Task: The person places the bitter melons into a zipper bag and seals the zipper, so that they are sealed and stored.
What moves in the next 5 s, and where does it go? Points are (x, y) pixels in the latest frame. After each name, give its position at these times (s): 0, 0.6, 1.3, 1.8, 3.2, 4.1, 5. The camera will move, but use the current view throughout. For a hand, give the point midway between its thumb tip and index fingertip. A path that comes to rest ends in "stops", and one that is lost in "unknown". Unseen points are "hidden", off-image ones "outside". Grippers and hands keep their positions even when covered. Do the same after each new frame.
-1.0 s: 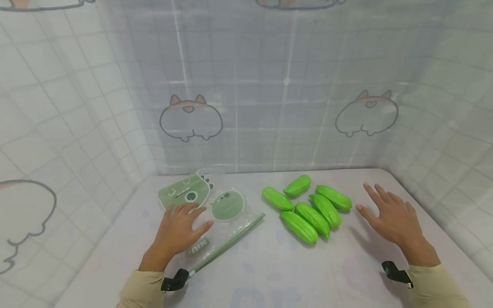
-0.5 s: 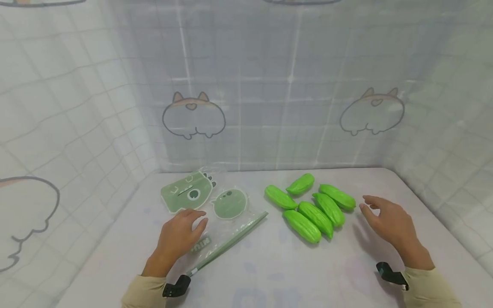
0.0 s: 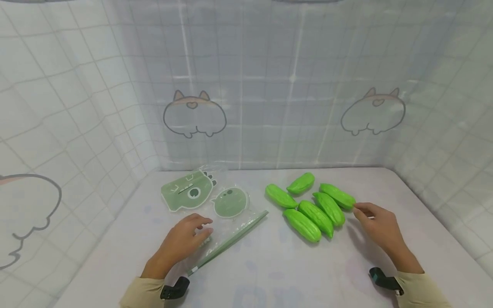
clear zipper bag with green cartoon print: (216, 212) (216, 212) (218, 210) (221, 207) (221, 205) stops
green bitter melon: (302, 225) (302, 225) (302, 225) (302, 225) (301, 224) (297, 226) (284, 225)
left hand: (204, 229) (210, 239) (217, 244) (223, 244) (223, 238) stops
right hand: (350, 209) (341, 210) (328, 214) (311, 220) (299, 230) (295, 234) (286, 232)

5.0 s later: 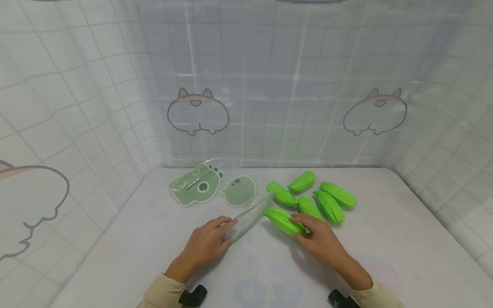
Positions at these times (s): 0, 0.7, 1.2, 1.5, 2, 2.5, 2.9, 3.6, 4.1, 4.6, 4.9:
green bitter melon: (284, 222) (272, 222) (268, 222) (264, 221) (265, 222) (260, 221) (258, 218) (254, 215) stops
right hand: (286, 229) (274, 227) (268, 225) (264, 224) (263, 224) (258, 223) (254, 220) (248, 218) stops

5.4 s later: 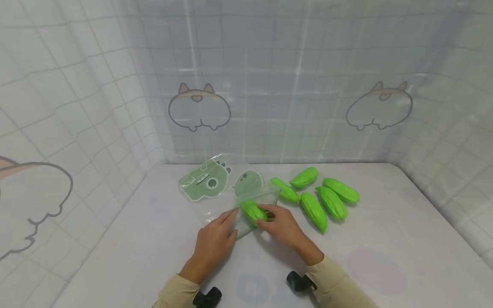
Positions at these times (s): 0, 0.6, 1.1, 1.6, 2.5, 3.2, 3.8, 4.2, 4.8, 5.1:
green bitter melon: (253, 212) (248, 209) (242, 206) stops
right hand: (250, 215) (245, 212) (240, 211) (238, 211) (238, 210) (269, 214) (305, 212) (316, 210) (312, 216) (312, 216)

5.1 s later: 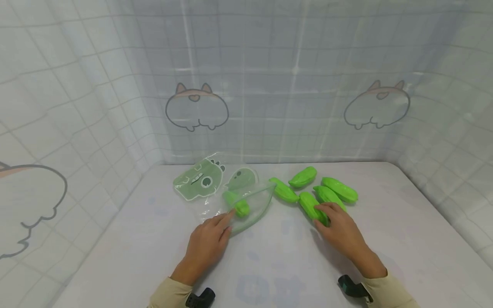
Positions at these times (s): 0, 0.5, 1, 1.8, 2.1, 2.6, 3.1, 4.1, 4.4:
right hand: (310, 216) (309, 216) (309, 217) (311, 214) (312, 213) (314, 210) (315, 208) (313, 206) (310, 208)

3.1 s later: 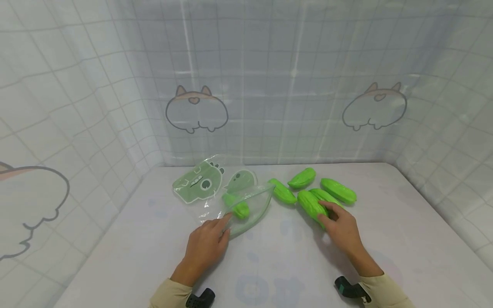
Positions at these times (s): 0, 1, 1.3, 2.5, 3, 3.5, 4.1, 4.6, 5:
green bitter melon: (313, 207) (309, 203) (308, 204) (298, 208) (293, 210) (287, 209) (278, 209) (271, 208) (269, 207)
right hand: (314, 209) (312, 207) (310, 208) (301, 212) (294, 215) (289, 213) (280, 212) (271, 210) (268, 208)

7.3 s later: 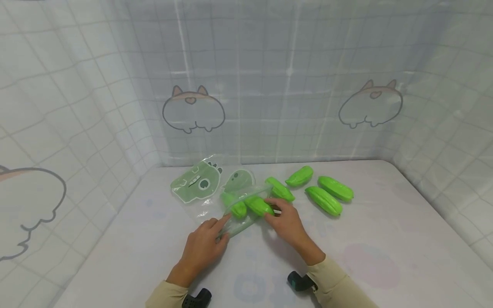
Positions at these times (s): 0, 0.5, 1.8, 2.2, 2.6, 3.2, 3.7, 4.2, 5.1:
green bitter melon: (259, 206) (257, 205) (255, 204) (254, 203) (252, 202) stops
right hand: (258, 208) (255, 209) (257, 210) (254, 210) (251, 211) (249, 215) (248, 224) (244, 226) (267, 214)

